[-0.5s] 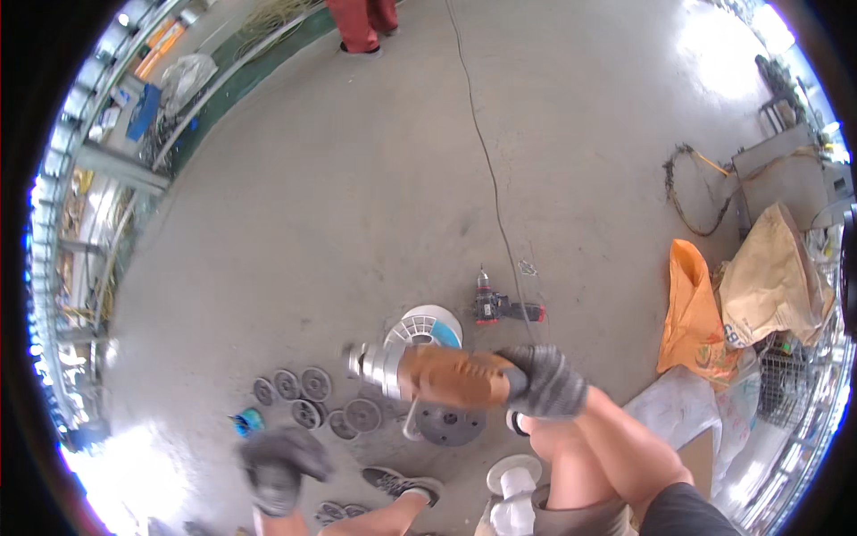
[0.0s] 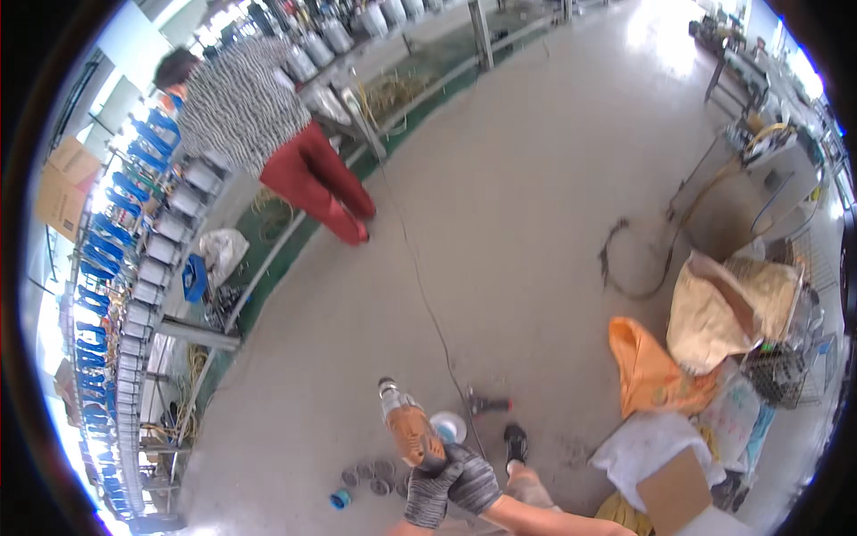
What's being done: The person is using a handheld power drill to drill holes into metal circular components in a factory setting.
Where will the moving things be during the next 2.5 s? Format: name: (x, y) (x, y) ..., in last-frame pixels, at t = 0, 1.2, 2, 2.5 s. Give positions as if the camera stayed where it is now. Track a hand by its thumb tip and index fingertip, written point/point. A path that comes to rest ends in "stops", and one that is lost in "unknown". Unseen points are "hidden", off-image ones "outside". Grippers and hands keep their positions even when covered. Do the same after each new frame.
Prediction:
orange corded power drill: (412, 429) (338, 297) (322, 225) hidden
left hand: (460, 465)/(445, 446) (333, 298)/(346, 297) (342, 207)/(358, 217) (387, 132)/(393, 141)
right hand: (432, 469)/(434, 442) (609, 220)/(610, 217) (360, 132)/(362, 134) (373, 135)/(374, 138)

